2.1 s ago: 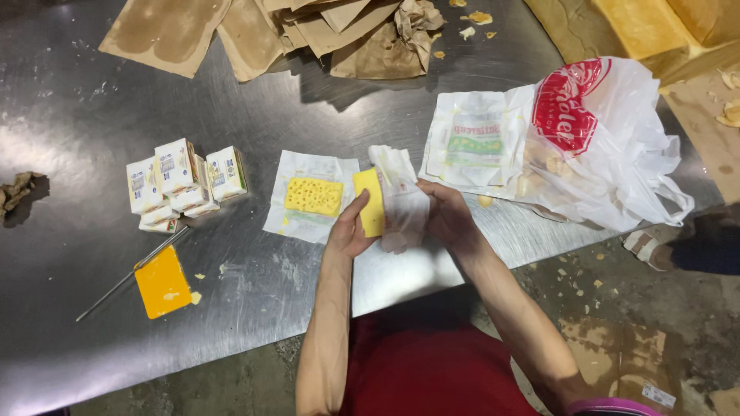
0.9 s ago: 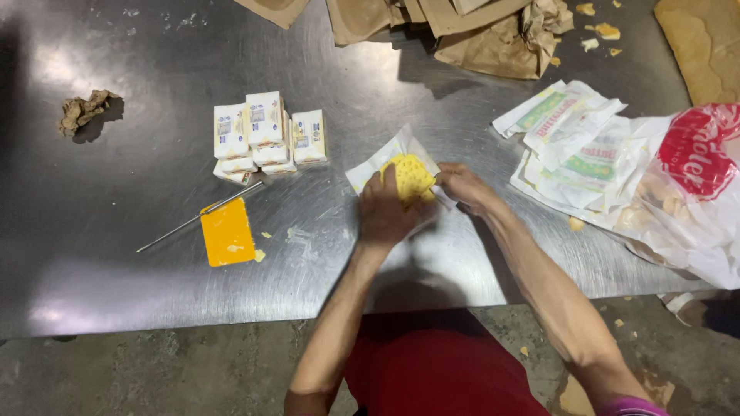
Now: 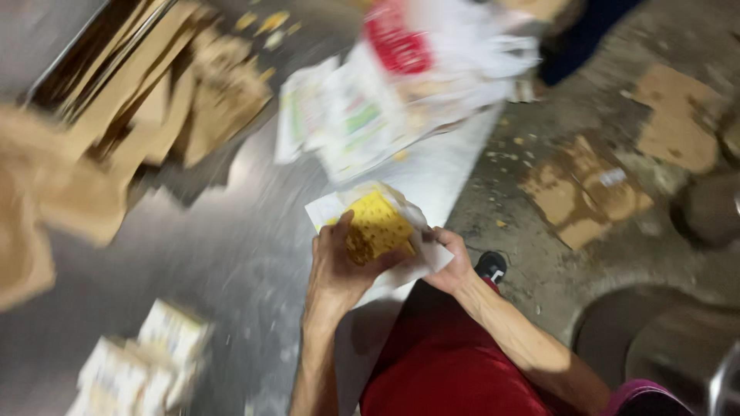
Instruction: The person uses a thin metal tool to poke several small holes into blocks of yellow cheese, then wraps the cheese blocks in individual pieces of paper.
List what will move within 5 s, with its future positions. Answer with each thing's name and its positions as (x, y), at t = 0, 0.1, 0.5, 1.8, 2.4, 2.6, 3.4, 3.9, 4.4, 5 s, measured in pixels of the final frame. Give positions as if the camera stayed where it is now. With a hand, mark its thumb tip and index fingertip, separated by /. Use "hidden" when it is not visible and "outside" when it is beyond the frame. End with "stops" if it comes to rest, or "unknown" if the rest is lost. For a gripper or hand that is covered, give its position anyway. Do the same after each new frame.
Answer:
yellow cheese block: (376, 228) (472, 196) (704, 149) outside outside outside outside outside hidden hidden
yellow cheese block with holes: (397, 243) (466, 227) (647, 193) outside outside outside hidden hidden hidden hidden
white printed paper wrapper: (382, 237) (450, 214) (647, 190) outside outside outside outside outside outside outside
left hand: (398, 259)/(346, 216) (472, 229)/(436, 174) (682, 164)/(657, 134) outside outside outside outside outside outside outside
right hand: (428, 232)/(408, 226) (498, 225)/(474, 217) (676, 213)/(656, 200) outside outside outside outside outside outside outside

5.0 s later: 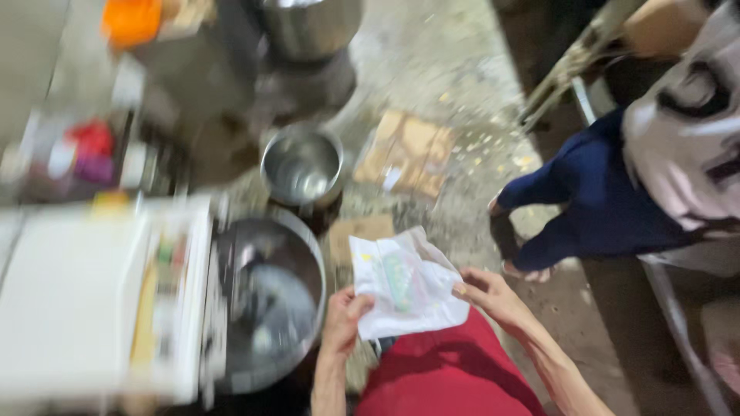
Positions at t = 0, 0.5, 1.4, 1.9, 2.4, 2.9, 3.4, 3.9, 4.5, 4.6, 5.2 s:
white printed paper wrapper: (405, 284) (407, 108) outside outside outside stops
left hand: (368, 297)/(376, 289) (400, 83)/(403, 86) outside outside outside outside outside outside outside outside outside
right hand: (455, 288)/(450, 281) (462, 71)/(464, 72) outside outside outside outside outside outside outside outside outside

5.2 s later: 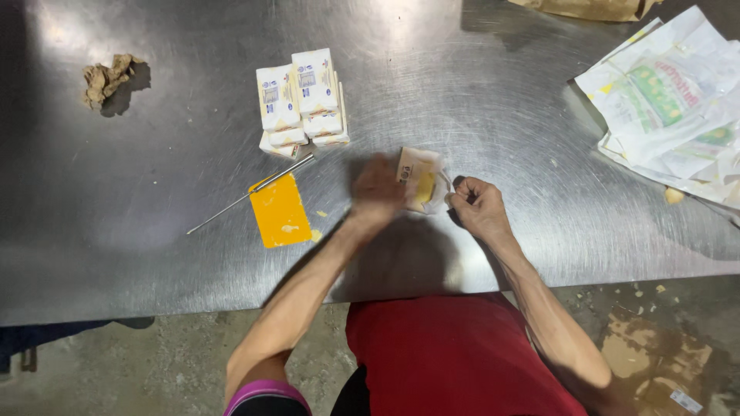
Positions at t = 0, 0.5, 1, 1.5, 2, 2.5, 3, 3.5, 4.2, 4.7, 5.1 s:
cheese block in paper wrapper: (421, 180) (433, 180) (434, 181) (417, 195) (414, 196) (403, 192) (405, 195) (426, 158) (422, 161) (454, 148) (477, 91)
left hand: (408, 188)/(395, 187) (431, 186)/(421, 188) (432, 191)/(429, 187) (377, 190)/(368, 201) (391, 186)/(395, 177) (378, 173)/(389, 152) (366, 158)/(372, 159) (378, 153)/(369, 123) (397, 211)/(397, 183) (435, 204)/(437, 189) (306, 108)/(254, 66)
right hand: (450, 197)/(461, 207) (446, 187)/(451, 186) (451, 178)/(450, 178) (470, 183)/(465, 185) (449, 166)/(440, 160) (416, 166)/(412, 152) (426, 166)/(411, 162) (449, 127)/(446, 116) (462, 205)/(462, 187) (502, 172)/(494, 164) (461, 111)/(481, 81)

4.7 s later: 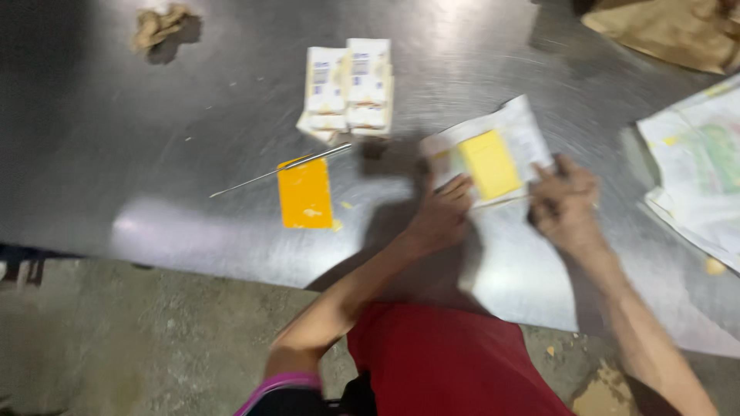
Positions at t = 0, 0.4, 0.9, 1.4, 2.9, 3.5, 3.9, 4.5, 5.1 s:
cheese block in paper wrapper: (490, 165) (531, 113) stops
cheese block in paper wrapper: (369, 70) (369, 70) (370, 75) (473, 190) (455, 214) (463, 234) (466, 241) (476, 219) (487, 193)
cheese block in paper wrapper: (327, 79) (329, 73) (309, 82) (369, 189) (370, 178) stops
left hand: (461, 219)/(466, 204) (354, 97)/(311, 43) (297, 100)/(276, 78) (367, 217)/(340, 165) (442, 222)/(436, 212) (437, 231)/(440, 204) (433, 199)/(430, 200) (461, 170)/(456, 172) (448, 228)/(450, 224)
right hand: (537, 201)/(531, 191) (513, 133)/(541, 105) (347, 99)/(373, 19) (471, 202)/(493, 195) (473, 234)/(476, 243) (497, 234)/(512, 209) (526, 228)/(521, 209) (515, 189)/(517, 182) (516, 235)/(516, 229)

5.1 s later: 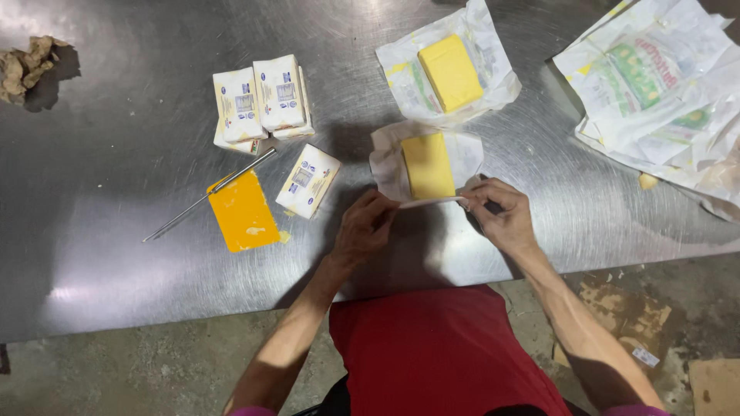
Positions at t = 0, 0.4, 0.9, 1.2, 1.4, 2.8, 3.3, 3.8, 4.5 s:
cheese block in paper wrapper: (428, 165) (483, 173) (493, 172) stops
cheese block in paper wrapper: (308, 180) (308, 178) (341, 190) (343, 191) (349, 196) (385, 194) (371, 212) (376, 204) (366, 179)
left hand: (395, 213)/(396, 208) (353, 200)/(329, 172) (315, 202)/(299, 162) (325, 214)/(316, 197) (341, 220)/(330, 202) (368, 196)/(352, 186) (345, 208)/(341, 186) (313, 187)/(310, 170) (343, 223)/(338, 180)
right hand: (463, 202)/(462, 196) (528, 187)/(516, 182) (358, 215)/(352, 183) (358, 205)/(354, 184) (372, 203)/(381, 203) (394, 188)/(388, 166) (393, 184)/(372, 164) (392, 169)/(388, 164) (393, 212)/(389, 184)

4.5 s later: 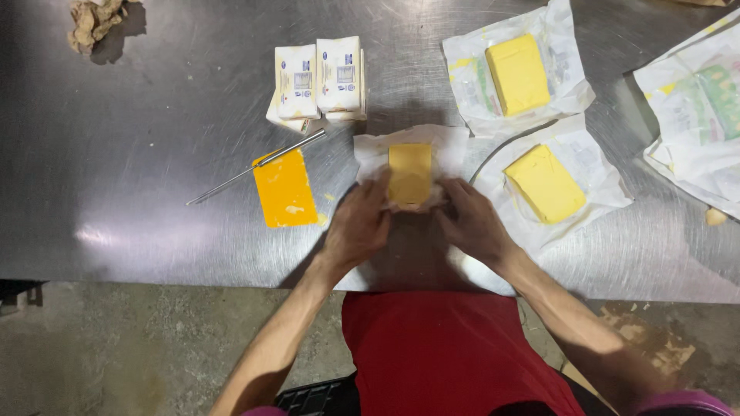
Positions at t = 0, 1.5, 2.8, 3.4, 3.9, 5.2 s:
cheese block in paper wrapper: (410, 173) (438, 83) stops
cheese block in paper wrapper: (340, 75) (338, 73) (403, 200) (400, 199) (356, 203) (397, 186)
left hand: (384, 215)/(385, 172) (347, 109)/(327, 16) (396, 225)/(382, 197) (387, 215)/(379, 209) (340, 212)/(317, 180) (358, 182)/(354, 151)
right hand: (437, 212)/(437, 182) (416, 170)/(416, 149) (430, 217)/(436, 222) (420, 216)/(426, 213) (384, 212)/(388, 177) (430, 190)/(438, 156)

